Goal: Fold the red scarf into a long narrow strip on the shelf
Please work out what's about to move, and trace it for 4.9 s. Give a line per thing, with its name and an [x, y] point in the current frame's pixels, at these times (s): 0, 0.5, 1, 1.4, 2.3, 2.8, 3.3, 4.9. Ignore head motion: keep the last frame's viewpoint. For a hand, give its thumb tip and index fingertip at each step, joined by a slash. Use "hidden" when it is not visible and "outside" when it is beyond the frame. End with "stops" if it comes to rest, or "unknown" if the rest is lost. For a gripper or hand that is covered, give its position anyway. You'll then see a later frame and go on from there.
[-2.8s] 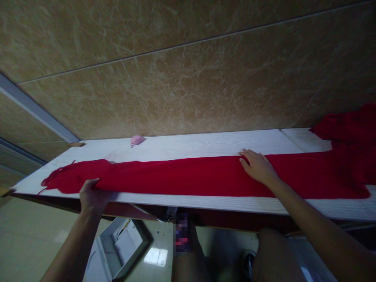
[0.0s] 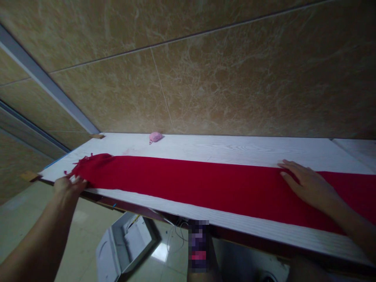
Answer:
red fringed scarf: [235, 189] [236, 189] [239, 187] [232, 187] [250, 189] [238, 188] [232, 188] [235, 189]
right hand: [281, 173]/[277, 166] [282, 173]/[277, 165] [281, 172]/[275, 164] [239, 184]/[238, 169] [291, 179]/[289, 164] [278, 182]/[274, 167] [284, 187]/[271, 178] [263, 188]/[259, 170]

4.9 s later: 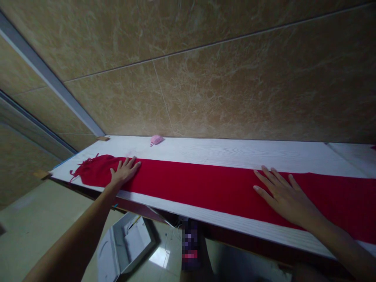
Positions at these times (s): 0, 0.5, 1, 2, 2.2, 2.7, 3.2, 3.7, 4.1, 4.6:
red fringed scarf: [230, 190] [235, 191] [254, 195] [299, 207] [301, 205] [302, 205] [308, 200] [309, 200] [311, 200] [308, 199]
left hand: [138, 163]/[134, 157] [161, 166]/[154, 160] unknown

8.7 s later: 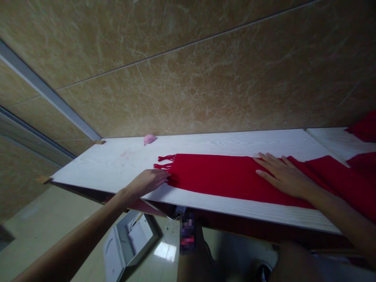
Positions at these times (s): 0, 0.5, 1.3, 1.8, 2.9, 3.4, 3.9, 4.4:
red fringed scarf: [284, 183] [286, 183] [288, 182] [289, 183] [294, 184] [296, 184] [293, 182] [293, 183]
left hand: [166, 179]/[173, 178] [164, 175]/[166, 174] [166, 167]/[161, 163] [165, 177]/[159, 174] [162, 183]/[159, 177] [172, 161]/[175, 158] [180, 158]/[176, 160] [183, 159]/[177, 164]
right hand: [256, 173]/[251, 159] [257, 173]/[252, 159] [257, 172]/[251, 159] [256, 171]/[250, 159] [257, 171]/[251, 159] [263, 168]/[258, 156] [266, 165]/[261, 157] [261, 163]/[257, 155]

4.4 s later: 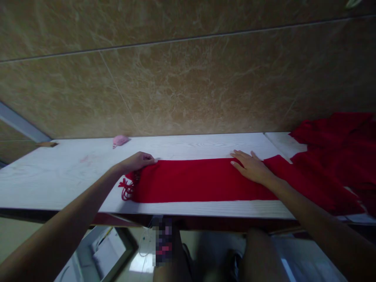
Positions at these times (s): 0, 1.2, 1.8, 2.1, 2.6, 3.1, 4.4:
red fringed scarf: [255, 179] [243, 175] [237, 175] stops
left hand: [158, 163]/[152, 167] [149, 172]/[148, 159] [169, 191]/[173, 173] [164, 192]/[169, 186] [164, 192]/[166, 188] [163, 193]/[165, 188] [163, 193]/[165, 191]
right hand: [231, 163]/[228, 155] [197, 179]/[196, 164] [185, 195]/[180, 178] [189, 191]/[185, 184] [189, 190]/[186, 185] [189, 191]/[186, 185] [189, 190]/[188, 192]

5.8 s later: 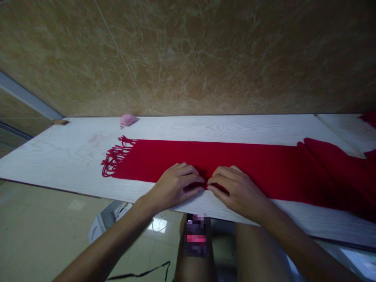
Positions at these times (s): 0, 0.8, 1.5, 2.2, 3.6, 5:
red fringed scarf: [280, 173] [281, 174] [283, 173] [289, 173] [283, 172] [284, 173]
left hand: [203, 189]/[204, 184] [207, 189]/[204, 185] [206, 180]/[202, 178] [206, 183]/[205, 181] [205, 184]/[204, 182] [183, 191]/[188, 188]
right hand: [209, 185]/[208, 186] [210, 181]/[209, 185] [210, 180]/[209, 182] [210, 182]/[210, 184] [227, 178]/[221, 174] [267, 200]/[252, 196]

